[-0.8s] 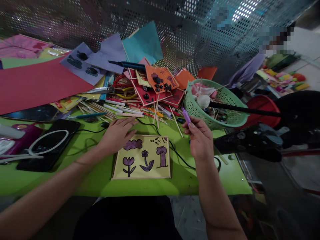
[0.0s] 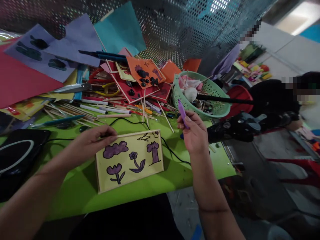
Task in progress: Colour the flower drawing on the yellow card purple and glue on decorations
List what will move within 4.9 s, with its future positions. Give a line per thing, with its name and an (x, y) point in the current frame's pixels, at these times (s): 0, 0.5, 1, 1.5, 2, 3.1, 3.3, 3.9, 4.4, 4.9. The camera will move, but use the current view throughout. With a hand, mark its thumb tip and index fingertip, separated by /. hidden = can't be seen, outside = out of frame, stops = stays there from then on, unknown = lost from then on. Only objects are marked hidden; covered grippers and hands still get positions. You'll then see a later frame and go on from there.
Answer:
yellow card with flower drawing: (130, 160) (98, 90) (112, 115) (123, 159) (135, 153) (133, 155) stops
purple marker: (183, 115) (159, 119) (174, 115) (189, 112) (172, 116) (150, 136) (149, 137) (146, 140) (148, 127) hidden
clear marker cap: hidden (124, 143) (151, 127) (178, 111) (161, 119) (129, 128) (130, 130) (133, 136) (136, 123) hidden
left hand: (118, 138)/(116, 140) (61, 100)/(70, 102) (75, 107)/(76, 109) (112, 138)/(109, 138) (125, 131)/(125, 126) (128, 126)/(128, 127) (129, 128)/(130, 129) (134, 135)/(132, 135) (130, 128)/(132, 119) (147, 153)/(146, 148)
right hand: (184, 117)/(182, 113) (161, 128)/(156, 130) (129, 142)/(131, 141) (181, 113)/(182, 115) (164, 121)/(166, 123) (151, 138)/(148, 133) (150, 140)/(146, 134) (148, 140)/(146, 139) (157, 133)/(155, 129) (123, 108)/(115, 102)

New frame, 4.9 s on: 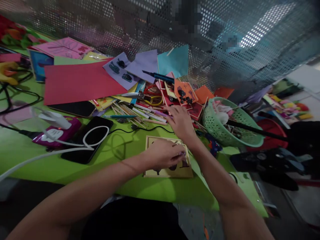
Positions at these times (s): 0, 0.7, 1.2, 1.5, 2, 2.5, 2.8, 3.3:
dark round pebble: (134, 127) (157, 127) (177, 127) (174, 133) (174, 133) (171, 153) stops
left hand: (185, 158)/(181, 154) (190, 162)/(187, 154) (174, 126)/(172, 126) (179, 132)/(173, 130) (178, 136)/(173, 130) (168, 123)/(167, 122) (167, 124)/(167, 122) (165, 123)/(165, 122)
right hand: (167, 116)/(162, 110) (135, 122)/(133, 122) (180, 127)/(178, 123) (176, 135)/(174, 131) (173, 138)/(174, 131) (172, 155)/(171, 151) (171, 155)/(169, 152) (174, 154)/(175, 151)

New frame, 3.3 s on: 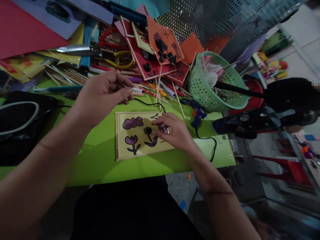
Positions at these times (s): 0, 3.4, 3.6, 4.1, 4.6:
dark round pebble: (147, 131) (147, 131) (148, 130) (148, 128) (148, 107)
left hand: (133, 93)/(133, 91) (149, 136)/(148, 126) (144, 130)/(149, 128) (143, 129)/(146, 129) (149, 105)/(149, 108)
right hand: (152, 131)/(153, 127) (177, 111)/(176, 116) (180, 111)/(178, 114) (177, 112)/(175, 116) (203, 100)/(200, 100)

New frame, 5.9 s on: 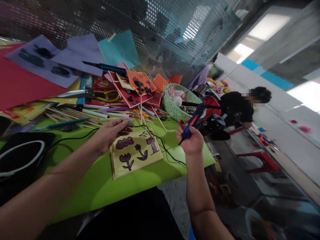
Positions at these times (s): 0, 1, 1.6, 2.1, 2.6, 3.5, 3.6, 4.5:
blue hot glue gun: (193, 122) (159, 123) (157, 125) stops
right hand: (189, 127)/(186, 125) (155, 133)/(154, 133) (153, 135)/(152, 135) stops

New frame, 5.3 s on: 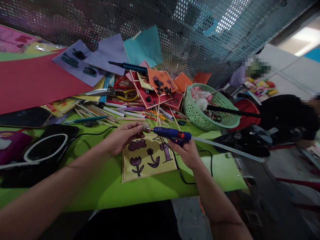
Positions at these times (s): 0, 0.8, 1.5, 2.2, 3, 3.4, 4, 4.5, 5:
dark round pebble: (146, 127) (151, 148) stops
blue hot glue gun: (174, 135) (194, 125) (194, 125) (193, 125) (194, 124) (179, 130) (174, 130) (184, 121) (196, 129)
left hand: (146, 127)/(146, 128) (150, 151)/(154, 148) (148, 152)/(153, 150) (147, 152)/(152, 150) (148, 150)/(151, 149) (148, 150)/(151, 151) (141, 135)/(141, 135) (142, 134)/(143, 130) (143, 134)/(143, 132)
right hand: (166, 143)/(166, 141) (189, 131)/(183, 134) (190, 130)/(184, 135) (188, 131)/(184, 138) (189, 130)/(184, 136) (178, 135)/(176, 140) (175, 135)/(171, 141) (179, 124)/(178, 129) (191, 131)/(192, 139)

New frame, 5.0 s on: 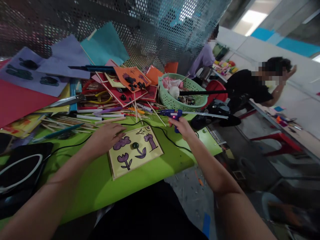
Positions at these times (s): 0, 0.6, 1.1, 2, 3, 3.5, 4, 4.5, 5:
blue hot glue gun: (171, 115) (176, 124) (175, 128) stops
wooden skewer: (157, 114) (157, 114) (157, 114) (146, 82) hidden hidden hidden hidden hidden
small black pebble: hidden hidden hidden (160, 112) (160, 111) (160, 111) (157, 109) (106, 124) (115, 118)
left hand: (124, 132)/(126, 130) (123, 133)/(126, 131) (124, 133)/(126, 131) (122, 133)/(125, 131) (123, 128)/(127, 124) (125, 128)/(128, 124) (117, 122)/(121, 118) (99, 114)/(103, 111) (114, 118)/(120, 118)
right hand: (168, 118)/(171, 125) (177, 124)/(180, 128) (160, 111)/(162, 113) (148, 88)/(148, 88) (162, 114)/(160, 111) (161, 114)/(159, 112) (159, 113)/(157, 110) (109, 128)/(108, 126) (122, 120)/(113, 117)

